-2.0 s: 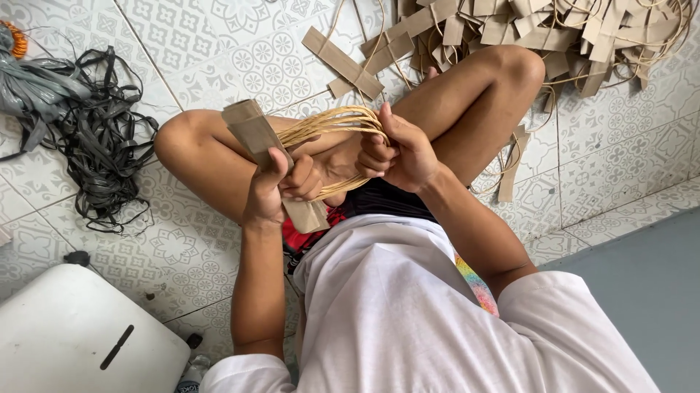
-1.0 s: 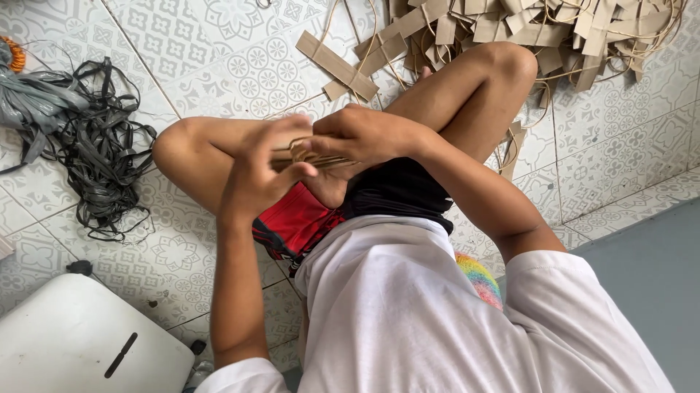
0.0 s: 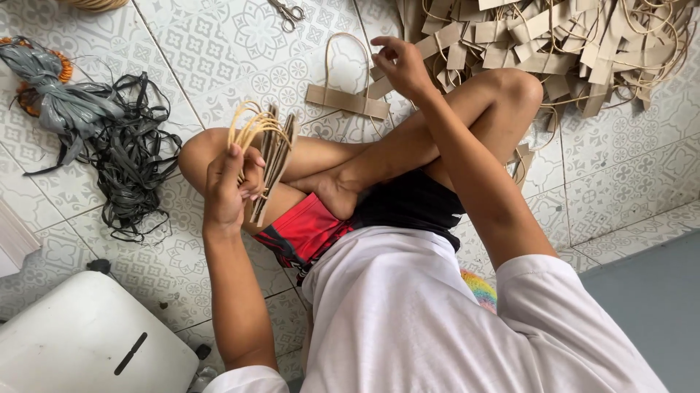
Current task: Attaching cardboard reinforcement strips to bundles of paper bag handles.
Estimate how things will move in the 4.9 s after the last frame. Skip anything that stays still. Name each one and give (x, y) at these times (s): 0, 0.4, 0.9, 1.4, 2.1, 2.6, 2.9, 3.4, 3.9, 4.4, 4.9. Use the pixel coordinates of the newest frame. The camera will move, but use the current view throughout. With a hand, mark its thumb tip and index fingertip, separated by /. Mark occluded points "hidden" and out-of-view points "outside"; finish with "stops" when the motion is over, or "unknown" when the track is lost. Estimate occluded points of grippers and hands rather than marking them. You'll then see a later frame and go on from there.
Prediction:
bundle of paper bag handles: (266, 153) (266, 139) (267, 128) (282, 116) (314, 134) (323, 174) (329, 179) (311, 159) (327, 159) (338, 175) (350, 172)
paper handle with cardboard strip: (347, 102) (347, 102) (356, 148) hidden hidden (301, 298) (299, 298) (298, 224) (323, 227) hidden hidden
left hand: (233, 148)/(261, 164) (248, 140)/(267, 157) (253, 125)/(272, 137) (281, 113)/(299, 107) (299, 131)/(312, 162) (313, 165)/(294, 188) (303, 152)/(305, 183) (275, 146)/(282, 169) (297, 190)/(306, 205) (322, 186)/(325, 227) (361, 193)/(357, 228)
right hand: (375, 59)/(372, 44) (361, 82)/(357, 68) (359, 80)/(357, 67) (377, 98)/(376, 97) (338, 128)/(340, 109) (340, 155)/(336, 152) (344, 153)/(351, 161) (329, 150)/(346, 93) (344, 173)/(372, 108) (347, 166)/(374, 110) (334, 162)/(363, 107)

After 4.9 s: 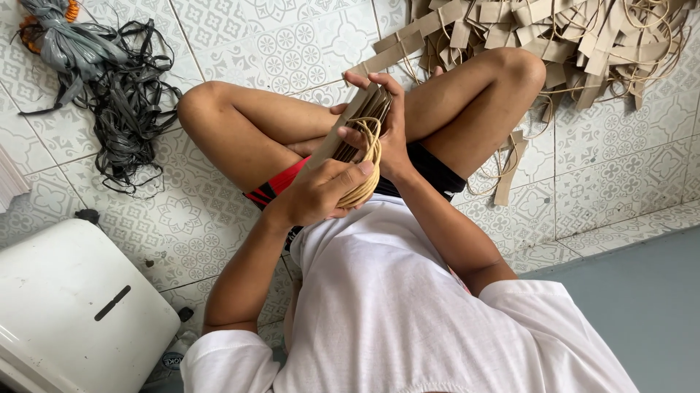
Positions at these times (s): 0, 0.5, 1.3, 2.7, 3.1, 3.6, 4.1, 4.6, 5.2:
bundle of paper bag handles: (355, 142) (377, 130) (363, 106) (234, 81) (267, 68) (324, 86) (348, 124) (352, 137) (340, 126)
paper handle with cardboard strip: (384, 59) (384, 59) (384, 59) (369, 71) (344, 57) (347, 62) hidden hidden hidden
left hand: (365, 162)/(357, 198) (364, 163)/(350, 215) (333, 127)/(340, 146) (245, 85)/(258, 85) (290, 79)/(307, 80) (330, 91)/(345, 116) (360, 130)/(346, 161) (361, 134)/(331, 167) (338, 112)/(327, 140)
right hand: (339, 132)/(375, 76) (368, 104)/(410, 77) (346, 80)/(381, 41) (378, 37)/(388, 6) (349, 96)/(338, 70) (341, 112)/(340, 106) (342, 136)/(339, 115) (345, 126)/(337, 120) (344, 122)/(329, 93)

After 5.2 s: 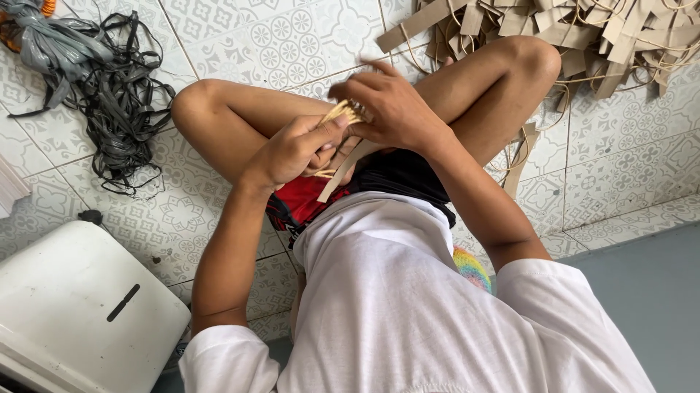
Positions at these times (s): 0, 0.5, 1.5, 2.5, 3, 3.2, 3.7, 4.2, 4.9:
bundle of paper bag handles: (345, 131) (374, 105) (393, 91) (366, 62) (392, 46) (397, 46) (373, 48) (383, 40) (423, 24)
paper handle with cardboard strip: hidden hidden hidden hidden hidden hidden (577, 11) (561, 80) outside
paper handle with cardboard strip: hidden hidden hidden hidden hidden hidden (572, 35) (555, 109) (469, 32)
left hand: (341, 120)/(330, 148) (375, 132)/(369, 157) (380, 137)/(380, 174) (325, 54)/(321, 91) (350, 21)/(348, 61) (359, 24)/(355, 63) (354, 40)/(353, 68) (385, 59)/(389, 67) (445, 73)/(447, 67)
right hand: (349, 125)/(332, 96) (350, 117)/(392, 57) (371, 58)/(406, 24) (539, 8)/outside (545, 47)/(570, 17) (546, 38)/(552, 37) (569, 74)/(573, 72) (572, 66)/(586, 38) (445, 85)/(443, 73)

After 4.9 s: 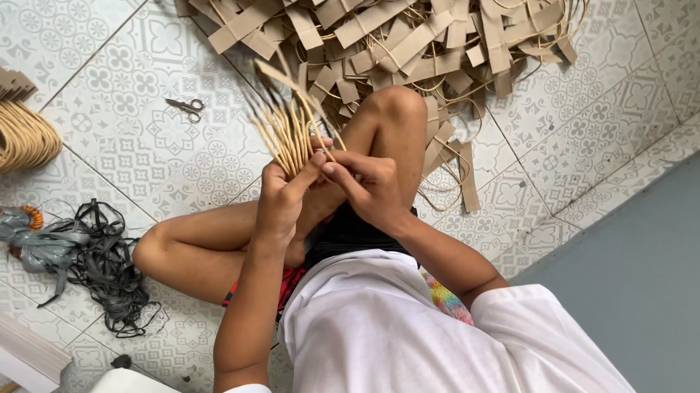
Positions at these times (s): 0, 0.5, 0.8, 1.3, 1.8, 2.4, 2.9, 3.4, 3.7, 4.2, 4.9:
bundle of paper bag handles: (284, 131) (229, 142) (269, 152) (252, 154) (240, 165) (242, 164) (242, 174) (298, 197) (299, 202) (277, 187) (326, 145)
paper handle with cardboard strip: (293, 90) (241, 107) hidden hidden hidden hidden hidden hidden hidden hidden hidden
paper handle with cardboard strip: (319, 120) (399, 80) (299, 141) (275, 147) (265, 155) hidden hidden hidden hidden hidden hidden
paper handle with cardboard strip: hidden hidden hidden hidden (322, 30) (302, 92) (292, 144) hidden hidden hidden hidden
left hand: (322, 155)/(327, 145) (269, 162)/(269, 152) (275, 160)/(292, 157) (262, 170)/(269, 162) (242, 175)/(251, 169) (228, 170)/(259, 158) (268, 198)/(288, 203) (313, 252)/(314, 289) (292, 266)/(324, 236) (232, 251)/(242, 286) (278, 142)/(282, 183)
right hand: (325, 166)/(318, 158) (391, 111)/(373, 107) (297, 181)/(298, 125) (355, 76)/(359, 62) (361, 68)/(357, 62) (319, 156)/(319, 158) (281, 179)/(293, 122) (341, 199)/(258, 145) (323, 214)/(289, 198) (321, 232)/(299, 209) (460, 125)/(463, 119)

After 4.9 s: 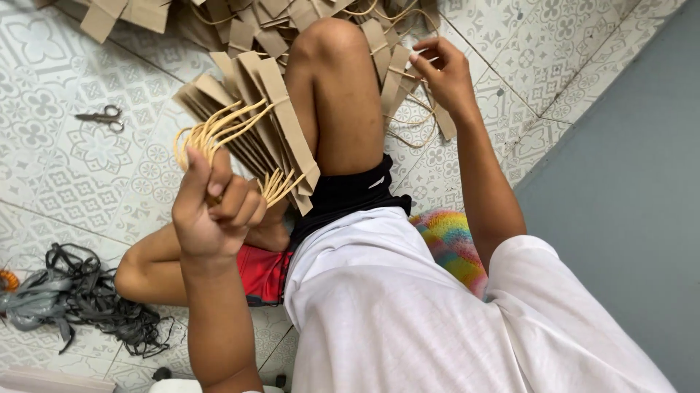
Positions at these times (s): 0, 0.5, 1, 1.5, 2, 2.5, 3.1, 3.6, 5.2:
bundle of paper bag handles: (246, 136) (337, 76) (400, 73) (412, 64) (396, 66) (371, 66) (302, 23) (330, 71) (147, 170)
paper handle with cardboard strip: (394, 82) (394, 82) (394, 82) (399, 67) outside outside (467, 50) hidden hidden
paper handle with cardboard strip: hidden (359, 87) (359, 87) (364, 84) (464, 79) (450, 99) (460, 46) (377, 71) hidden
left hand: (189, 151)/(211, 193) (276, 77)/(288, 128) (363, 59)/(366, 106) (395, 49)/(392, 93) (420, 89)/(427, 94) (424, 118)/(411, 90) (349, 52)/(337, 46) (351, 111)/(357, 102) (150, 169)/(163, 161)
right hand: (414, 60)/(414, 51) (387, 95)/(399, 79) (396, 94)/(403, 86) (401, 103)/(405, 95) (480, 71)/(485, 58) (434, 100)/(451, 74) (488, 64)/(516, 38) (387, 92)/(398, 70) outside

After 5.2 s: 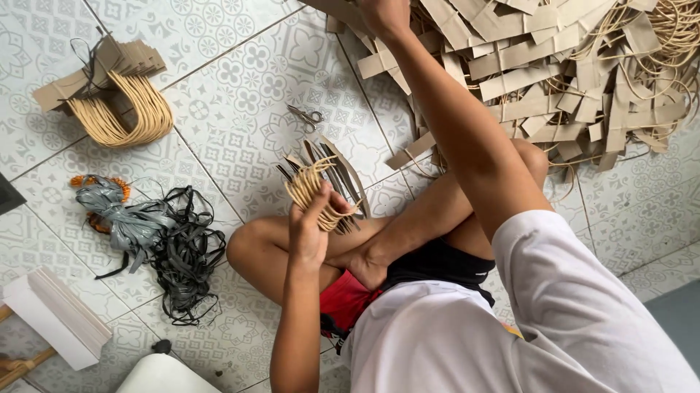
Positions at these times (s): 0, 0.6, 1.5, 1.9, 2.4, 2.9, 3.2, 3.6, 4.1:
bundle of paper bag handles: (319, 188) (314, 193) (285, 214) (292, 194) (334, 182) (348, 173) (372, 174) (361, 176) (350, 174)
paper handle with cardboard strip: (345, 13) (340, 184) (323, 210) hidden hidden hidden hidden hidden hidden
paper handle with cardboard strip: (413, 150) (413, 150) (379, 105) (351, 157) (366, 161) (373, 163) (398, 153) (383, 152) (364, 151)
left hand: (325, 190)/(332, 187) (326, 197)/(336, 191) (301, 216)/(308, 213) (324, 200)/(332, 191) (364, 195)/(369, 189) (367, 175)/(366, 164) (364, 170)/(374, 164) (362, 170)/(371, 165) (361, 168)/(362, 161)
right hand: outside/(366, 2) (352, 219)/(347, 214) (367, 158)/(371, 156) (347, 167)/(348, 168) (366, 155)/(355, 153) (449, 102)/(450, 97) (447, 98)/(452, 78) (433, 91)/(433, 83) (418, 111)/(416, 113)

